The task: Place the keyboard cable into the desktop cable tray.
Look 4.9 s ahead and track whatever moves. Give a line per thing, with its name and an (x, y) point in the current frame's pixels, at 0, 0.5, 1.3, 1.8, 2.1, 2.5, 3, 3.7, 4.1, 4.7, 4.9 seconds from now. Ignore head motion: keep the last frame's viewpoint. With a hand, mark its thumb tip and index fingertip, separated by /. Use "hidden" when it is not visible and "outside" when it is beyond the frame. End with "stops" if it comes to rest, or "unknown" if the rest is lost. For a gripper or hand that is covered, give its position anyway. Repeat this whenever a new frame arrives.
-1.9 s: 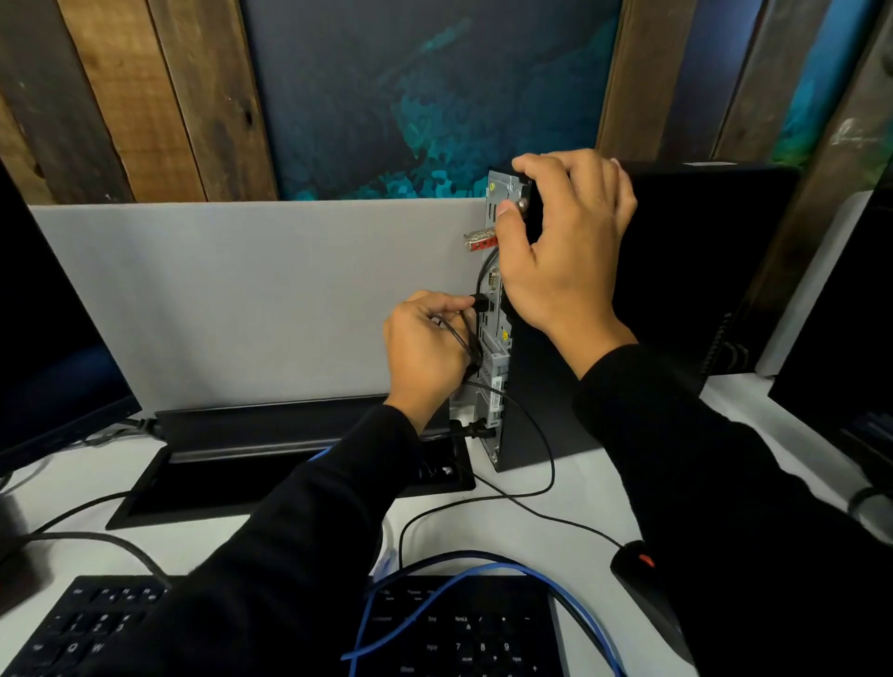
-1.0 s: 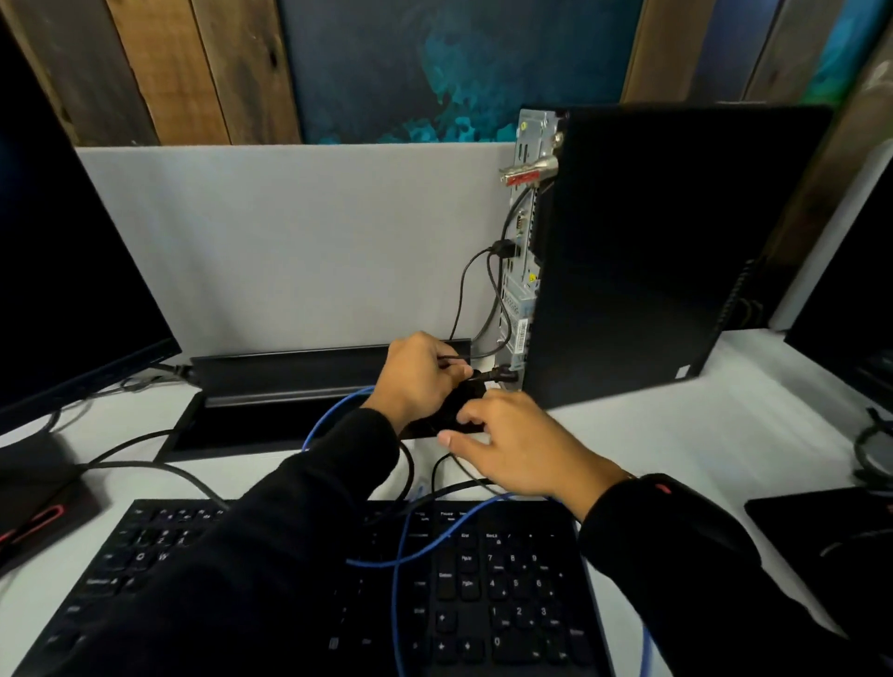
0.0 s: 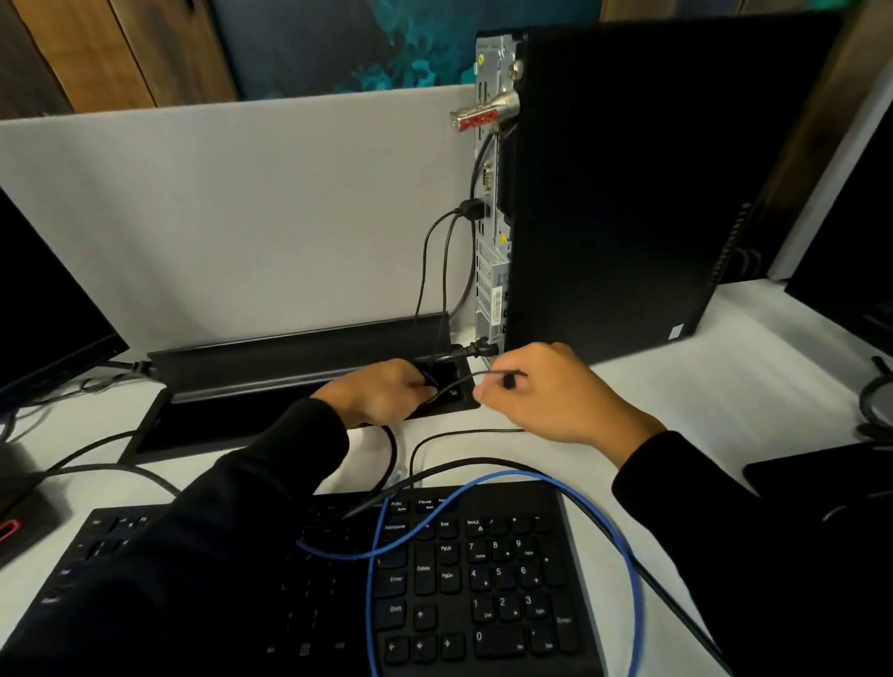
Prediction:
thin black keyboard cable: (460, 381) (465, 381) (456, 365) (455, 368) (457, 362) (455, 364) (452, 337) (491, 376) (447, 425) (471, 407) (465, 399)
left hand: (430, 389)/(430, 409) (437, 396)/(443, 399) (431, 396)/(436, 410) (445, 390)/(445, 404) (450, 390)/(436, 405) (435, 394)/(432, 403) (458, 447)/(440, 438) (414, 489)/(378, 465) (406, 496)/(390, 464) (432, 392)/(413, 395) (427, 386)/(417, 393)
right hand: (475, 385)/(496, 405) (496, 371)/(504, 399) (518, 332)/(510, 346) (515, 344)/(505, 358) (514, 344)/(503, 360) (502, 352)/(497, 372) (482, 382)/(450, 332) (548, 392)/(541, 338) (513, 422)/(485, 410) (506, 404)/(480, 401) (496, 398)/(472, 395)

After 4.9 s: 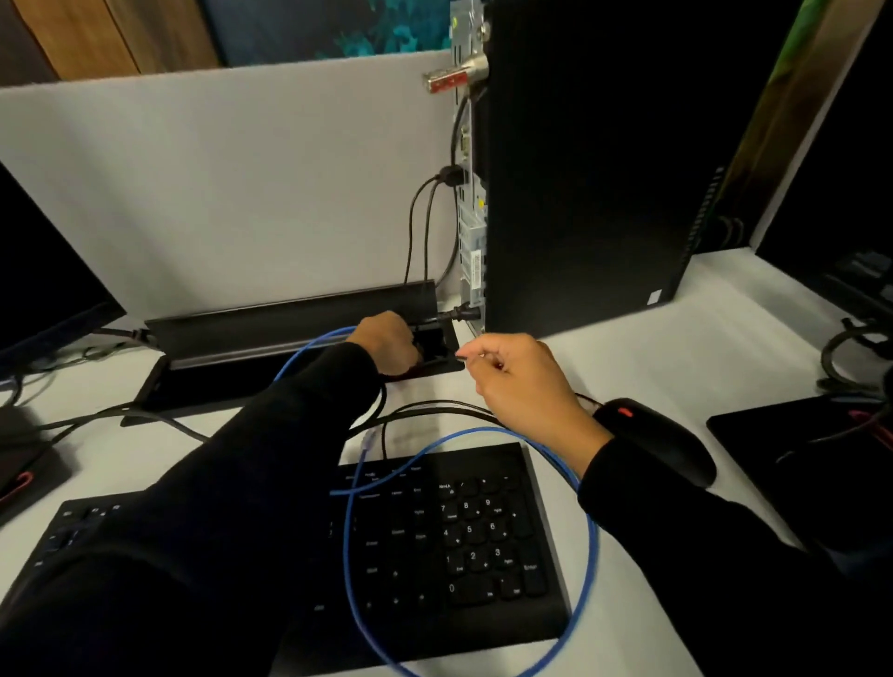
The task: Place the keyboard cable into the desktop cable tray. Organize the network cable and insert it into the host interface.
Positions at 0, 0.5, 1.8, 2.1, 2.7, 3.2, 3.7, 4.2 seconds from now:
blue network cable: (474, 430) (474, 430) (474, 430) (474, 430) (474, 430) (474, 430) (474, 430) (381, 430)
thin black keyboard cable: (449, 360) (446, 370) (428, 369) (425, 369) (429, 349) (498, 365) stops
thick black cable: (426, 410) (426, 410) (426, 410) (426, 410) (426, 410) (426, 410) (385, 431) (396, 385)
left hand: (415, 351)/(405, 358) (415, 359)/(434, 361) (421, 333)/(416, 353) (418, 334)/(402, 347) (410, 203)/(406, 225) (338, 374)/(336, 383) (273, 449)/(292, 404) (269, 409)/(262, 399)
right hand: (476, 357)/(454, 355) (473, 369)/(456, 369) (470, 371)/(454, 371) (470, 371)/(454, 371) (463, 358)/(451, 366) (485, 352)/(491, 323) (452, 431)/(447, 426) (477, 385)/(470, 375)

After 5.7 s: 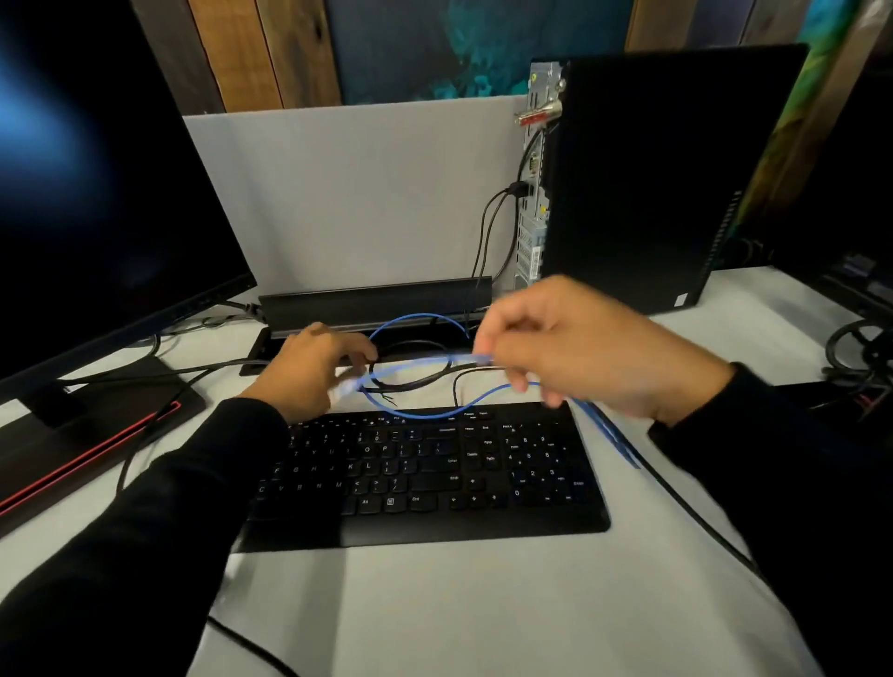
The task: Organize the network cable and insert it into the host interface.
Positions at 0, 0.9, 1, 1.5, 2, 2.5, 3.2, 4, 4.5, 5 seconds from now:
blue network cable: (453, 410) (446, 313) (443, 311) (503, 236) (507, 203) (523, 193) (513, 206) (515, 179) (516, 131) (469, 263)
black keyboard: (384, 472) (384, 472) (384, 472) (384, 472) (384, 472) (384, 472) (383, 511) (377, 526) (388, 515) (388, 515)
left hand: (359, 370)/(376, 363) (316, 179)/(335, 225) (320, 176)/(332, 222) (431, 197)/(425, 233) (415, 171)/(395, 206) (468, 325)/(439, 323) (501, 438)/(480, 438) (514, 441)/(483, 452) (429, 223)/(430, 254) (364, 182)/(352, 222)
right hand: (488, 347)/(477, 366) (579, 113)/(567, 107) (597, 108)/(593, 105) (507, 240)/(523, 218) (528, 224)/(550, 236) (572, 177)/(576, 204) (554, 202)/(554, 223) (569, 176)/(568, 204) (576, 115)/(568, 126) (585, 325)/(594, 300)

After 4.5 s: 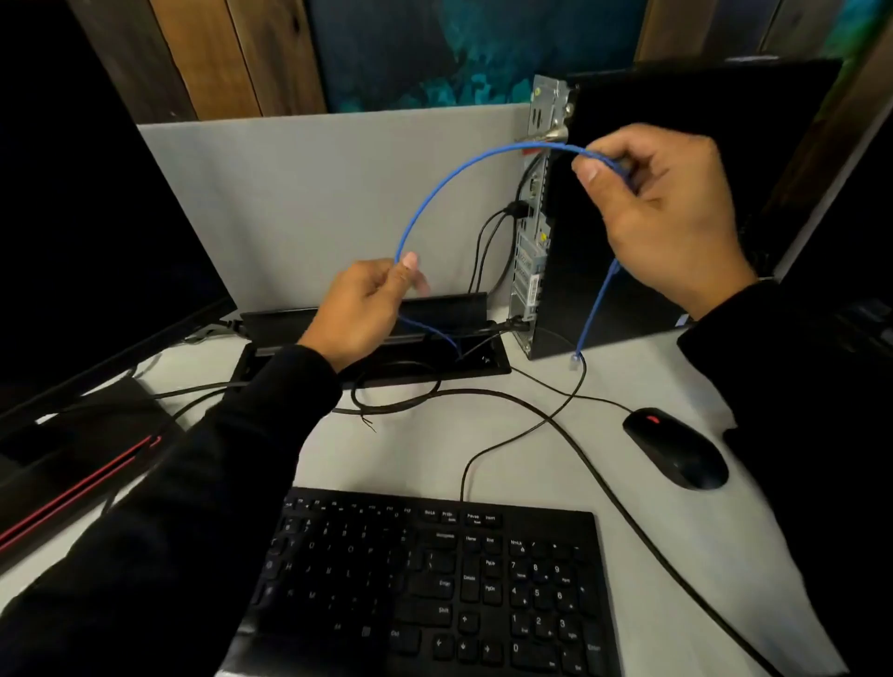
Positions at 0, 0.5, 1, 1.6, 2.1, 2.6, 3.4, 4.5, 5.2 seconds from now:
blue network cable: (516, 147) (464, 285) (472, 299) (460, 328) (484, 295) (520, 239) (492, 214) (441, 313) (441, 279)
left hand: (420, 260)/(422, 288) (349, 209)/(337, 255) (401, 217)/(372, 255) (375, 224)/(377, 260) (342, 182)/(344, 220) (473, 225)/(468, 260) (365, 231)/(351, 270) (433, 298)/(444, 318) (415, 280)/(399, 304)
right hand: (583, 158)/(574, 166) (584, 362)/(594, 334) (500, 414)/(514, 403) (590, 250)/(578, 274) (726, 170)/(699, 204) (482, 251)/(501, 205) (541, 245)/(535, 252) (429, 325)/(439, 338) (475, 284)/(463, 282)

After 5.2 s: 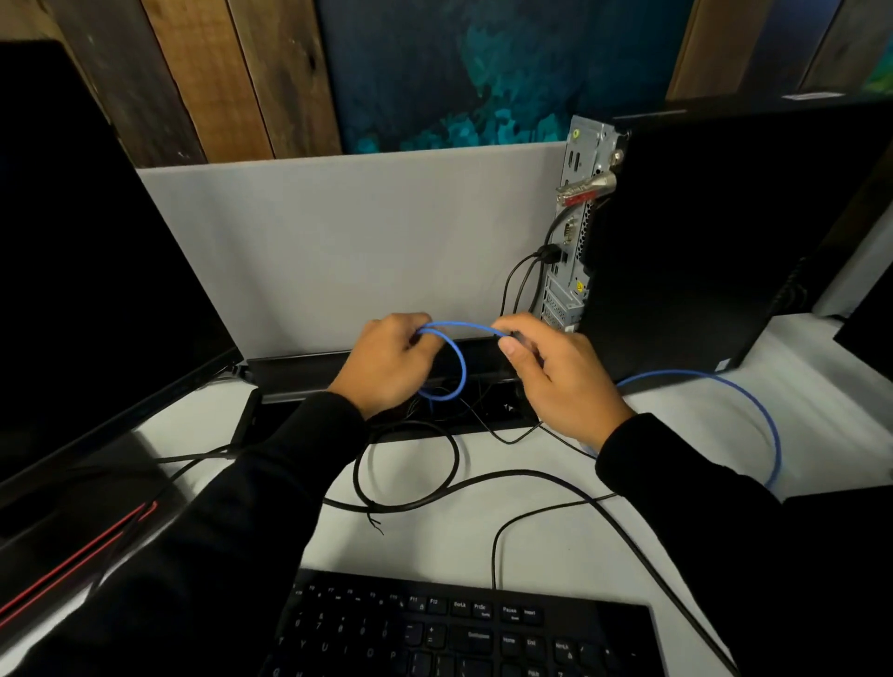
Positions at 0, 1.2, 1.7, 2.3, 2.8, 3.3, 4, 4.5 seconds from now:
blue network cable: (467, 331) (468, 335) (464, 351) (477, 364) (441, 334) (435, 332) (431, 330) (422, 336)
left hand: (437, 330)/(421, 356) (405, 327)/(417, 336) (417, 319)/(445, 319) (450, 351)/(458, 388) (383, 319)/(369, 354) (353, 306)/(356, 339) (392, 317)/(382, 357) (390, 316)/(397, 360)
right hand: (506, 338)/(491, 334) (512, 373)/(496, 347) (490, 416)/(470, 396) (459, 374)/(498, 369) (565, 398)/(573, 409) (658, 418)/(658, 416) (464, 323)/(447, 344) (437, 323)/(438, 345)

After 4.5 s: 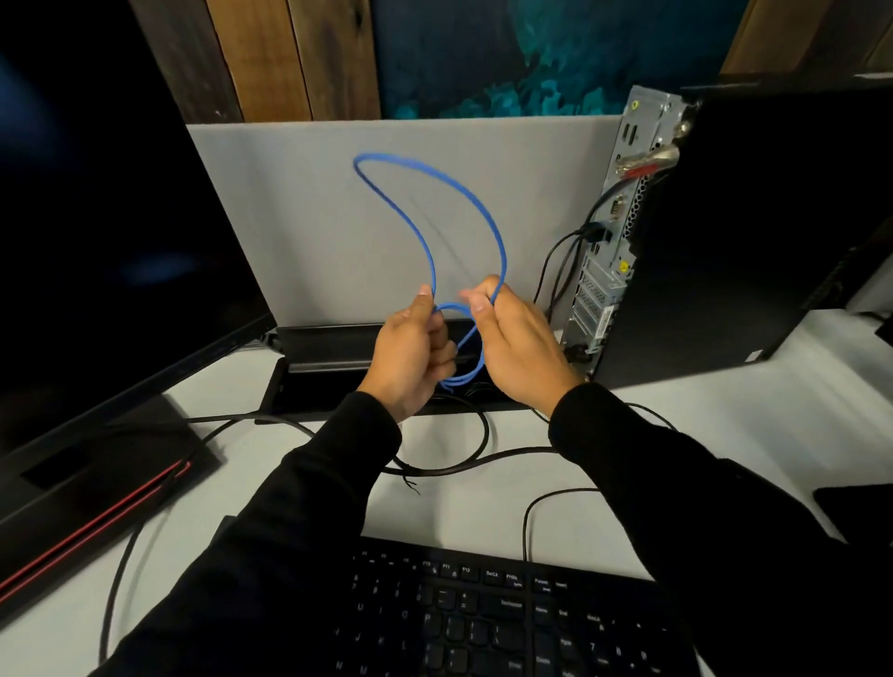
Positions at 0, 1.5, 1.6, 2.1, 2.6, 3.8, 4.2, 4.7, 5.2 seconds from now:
blue network cable: (460, 310) (426, 345) (428, 337) (422, 288) (437, 315) (431, 355) (435, 322) (423, 321) (421, 326)
left hand: (427, 289)/(435, 332) (363, 282)/(387, 286) (382, 279)/(407, 279) (402, 291)/(436, 294) (423, 304)/(459, 305) (381, 307)/(419, 362) (411, 314)/(435, 331) (419, 318)/(440, 320) (388, 310)/(420, 327)
right hand: (478, 297)/(477, 319) (648, 383)/(643, 414) (612, 377)/(589, 398) (547, 269)/(521, 281) (466, 322)/(451, 319) (500, 137)/(520, 160) (476, 204)/(463, 222) (441, 318)/(430, 322) (457, 324)/(453, 292)

